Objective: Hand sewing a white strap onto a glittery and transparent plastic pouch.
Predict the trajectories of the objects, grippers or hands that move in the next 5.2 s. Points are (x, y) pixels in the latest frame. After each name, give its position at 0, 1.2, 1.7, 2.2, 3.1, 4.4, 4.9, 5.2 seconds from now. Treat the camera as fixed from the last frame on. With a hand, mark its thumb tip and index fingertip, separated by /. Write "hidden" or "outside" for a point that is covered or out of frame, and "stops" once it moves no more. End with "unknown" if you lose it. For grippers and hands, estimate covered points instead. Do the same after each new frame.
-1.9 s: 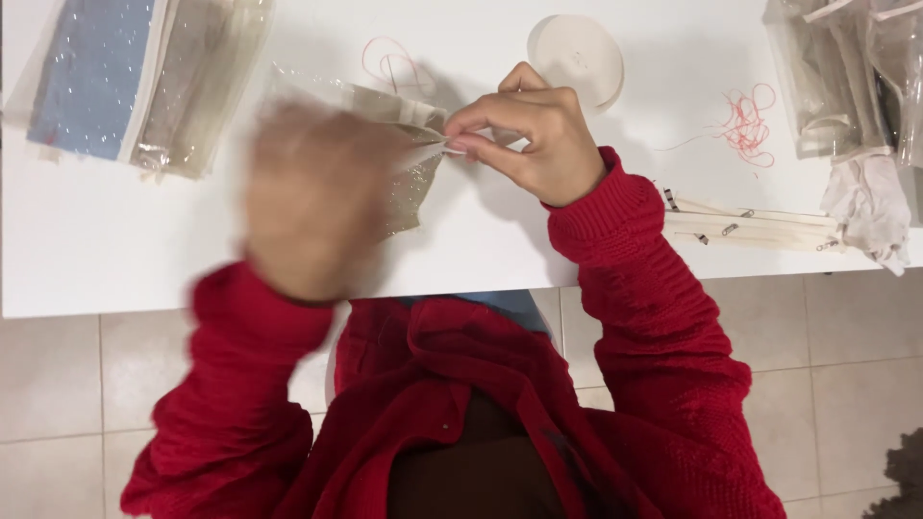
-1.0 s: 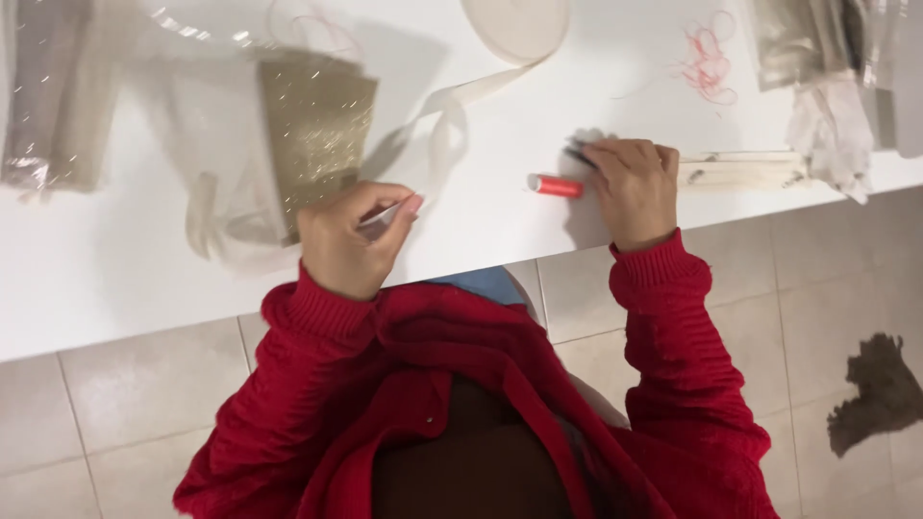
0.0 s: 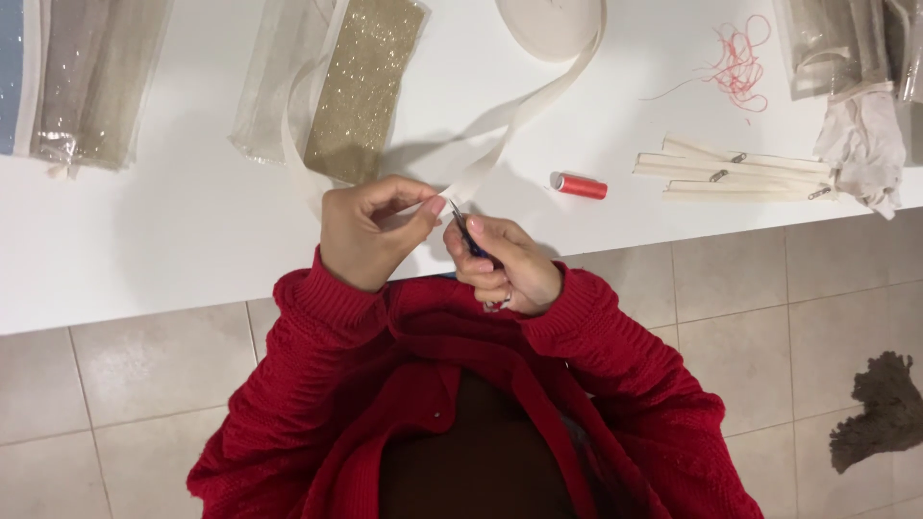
dark blue thread snips: (470, 235) (640, 137) (435, 252) (432, 246) (496, 162) (480, 214) (655, 153) (796, 105)
white strap piece: hidden (391, 206) (383, 229) (383, 232) (325, 243) (451, 158) (529, 137) (616, 86)
left hand: (440, 202)/(440, 198) (387, 203)/(394, 184) (394, 225)/(391, 207) (396, 228)/(394, 213) (337, 249)/(323, 227) (439, 167)/(446, 153) (521, 127)/(526, 108) (633, 68)/(628, 61)
right hand: (473, 216)/(455, 247) (631, 156)/(636, 161) (445, 228)/(407, 261) (439, 224)/(417, 257) (463, 179)/(476, 160) (452, 165)/(463, 188) (538, 126)/(560, 94) (652, 36)/(682, 38)

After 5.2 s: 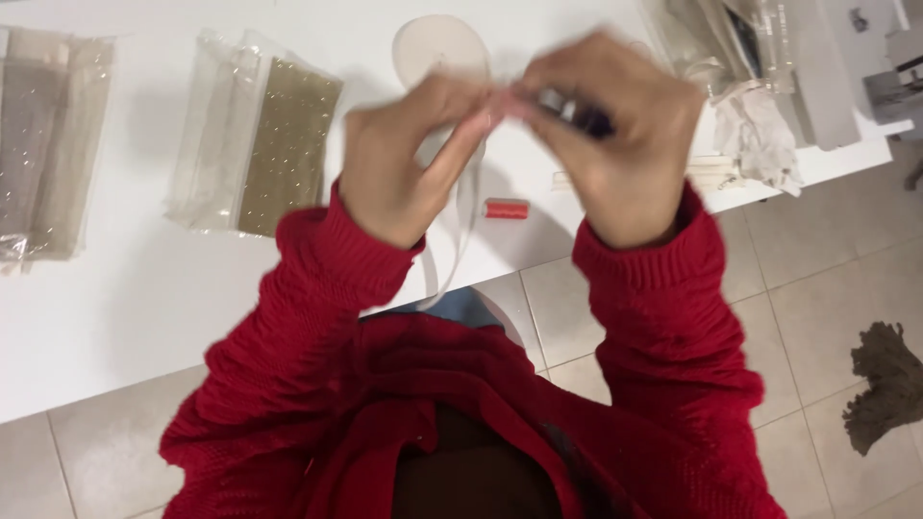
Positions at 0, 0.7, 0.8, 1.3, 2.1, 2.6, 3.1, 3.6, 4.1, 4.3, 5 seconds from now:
dark blue thread snips: (574, 112) hidden hidden hidden (439, 226) (423, 186) (346, 257) (338, 294) (383, 288) stops
white strap piece: (483, 123) (497, 10) outside outside (324, 71) (345, 168) (381, 287) (390, 314) (385, 306) (385, 305) (393, 303)
left hand: (492, 107)/(489, 102) outside outside (543, 40)/(530, 99) (326, 61)/(386, 86) (390, 189)/(423, 171) (402, 237)/(401, 233) (381, 273)/(383, 266) (390, 291)/(389, 284) (391, 293)/(391, 287) (395, 294)/(396, 289)

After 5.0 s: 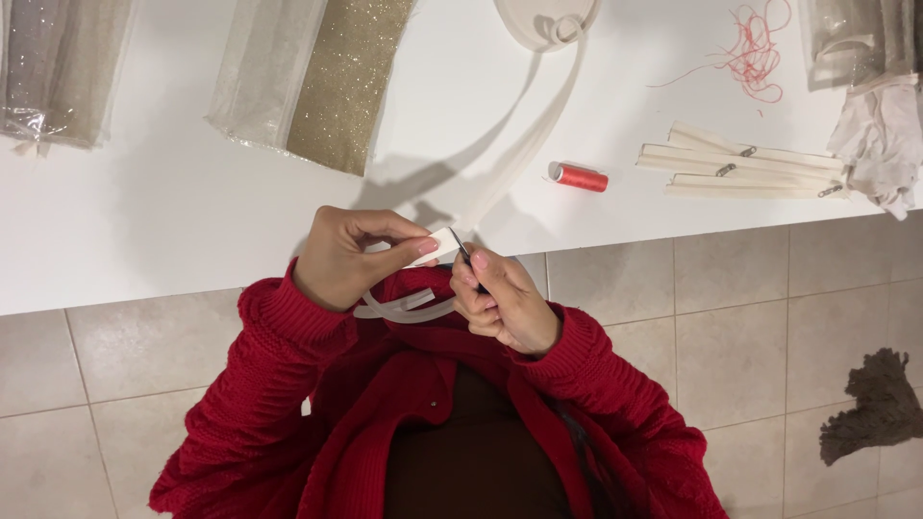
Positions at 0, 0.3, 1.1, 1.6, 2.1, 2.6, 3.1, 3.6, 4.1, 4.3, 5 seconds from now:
gold glitter and clear plastic pouch: (310, 78) (310, 78) (310, 78) (310, 78) (310, 78) (287, 51) outside (171, 124) (204, 154) stops
roll of white strap: (545, 14) (545, 14) outside outside stops
dark blue thread snips: (467, 259) (509, 258) outside (531, 69) (526, 110) stops
white strap piece: (425, 255) (416, 258) (356, 319) outside (17, 28) (110, 148) stops
needle with red thread: hidden hidden hidden hidden hidden hidden (313, 9) (387, 100) (422, 177) (422, 177) (480, 207)
left hand: (429, 246)/(432, 242) (415, 250)/(419, 247) (341, 295)/(360, 299) outside outside outside/(254, 6) (19, 16)/(36, 16) (161, 67)/(170, 80) (301, 198)/(295, 154) (375, 232)/(378, 209) (478, 223)/(474, 215)
right hand: (479, 247)/(466, 281) (515, 239)/(502, 258) (536, 32)/outside (560, 64)/(563, 44) (564, 138)/(559, 98) (587, 139)/(575, 114) (382, 90)/(365, 13) (424, 224)/(408, 155) (457, 199)/(466, 181) (461, 186)/(465, 188) (477, 240)/(486, 202)

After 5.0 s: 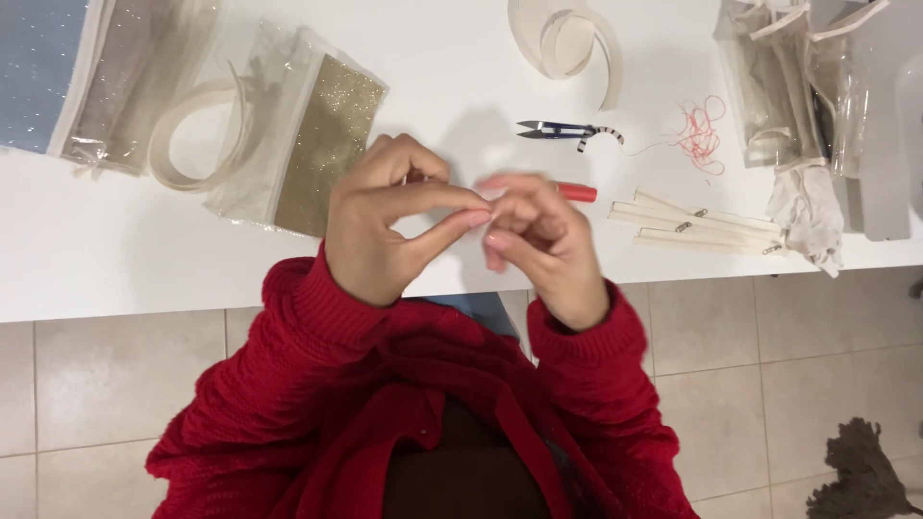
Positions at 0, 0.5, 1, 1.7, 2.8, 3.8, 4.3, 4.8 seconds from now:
needle with red thread: (487, 206) (453, 202) (451, 208) (436, 220) (436, 253) (427, 269) (451, 269) (447, 254)
left hand: (488, 210)/(486, 200) (406, 216)/(418, 226) (434, 211)/(443, 216) (412, 224)/(441, 224) (385, 261)/(388, 261) (421, 272)/(430, 270) (367, 242)/(380, 247) (437, 264)/(446, 267)
right hand: (485, 229)/(494, 197) (488, 219)/(491, 222) (472, 229)/(478, 233) (455, 239)/(454, 240) (584, 238)/(580, 248) (427, 281)/(420, 287) (869, 431)/(876, 445) (456, 288)/(464, 245)

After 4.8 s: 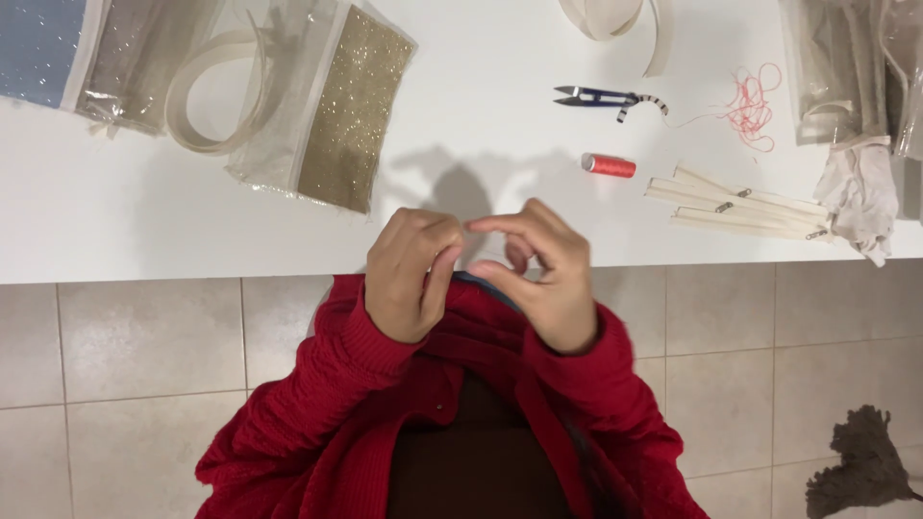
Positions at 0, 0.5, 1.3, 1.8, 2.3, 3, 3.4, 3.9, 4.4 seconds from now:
needle with red thread: (464, 231) (465, 237) (474, 237) (464, 234) (466, 233) (464, 236) (449, 239) (495, 240) (476, 245)
left hand: (455, 242)/(464, 246) (453, 234)/(458, 239) (460, 256)/(464, 256) (444, 231)/(458, 242) (444, 245)/(455, 244) (451, 246)/(459, 246) (451, 238)/(457, 238) (420, 221)/(433, 227) (454, 236)/(458, 237)
right hand: (472, 267)/(483, 222) (471, 239)/(473, 239) (486, 229)/(485, 228) (483, 227)/(481, 222) (483, 221)/(467, 226) (484, 224)/(467, 230) (465, 254)/(452, 225) (750, 315)/(790, 273) (683, 246)/(673, 245)

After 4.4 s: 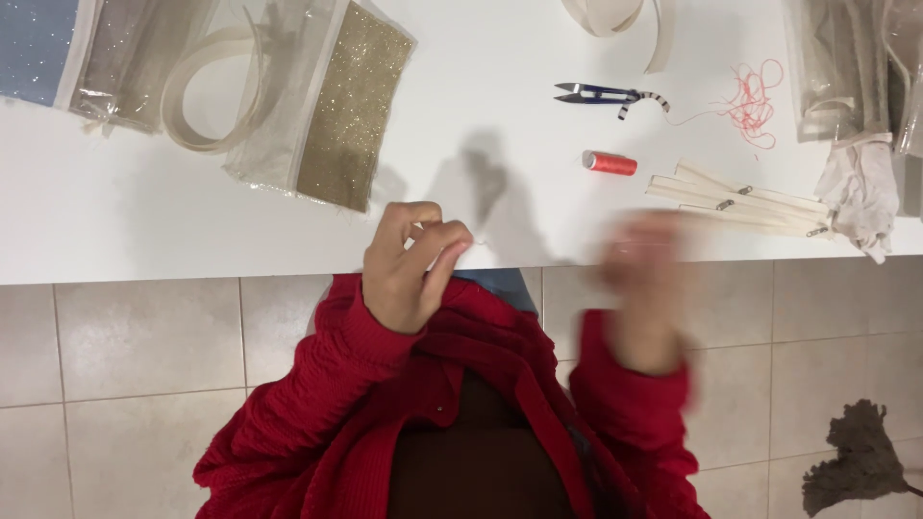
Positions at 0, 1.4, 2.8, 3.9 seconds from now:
white strap piece: (212, 89) (212, 89) (401, 239) (462, 265)
needle with red thread: (479, 242) (522, 111) (510, 106) (510, 106)
left hand: (457, 232)/(461, 234) (220, 149)/(230, 120) (314, 241)/(320, 220) (450, 253)/(482, 199)
right hand: (686, 246)/(676, 244) (548, 60)/(553, 68) (381, 241)/(401, 151) (459, 266)/(483, 235)

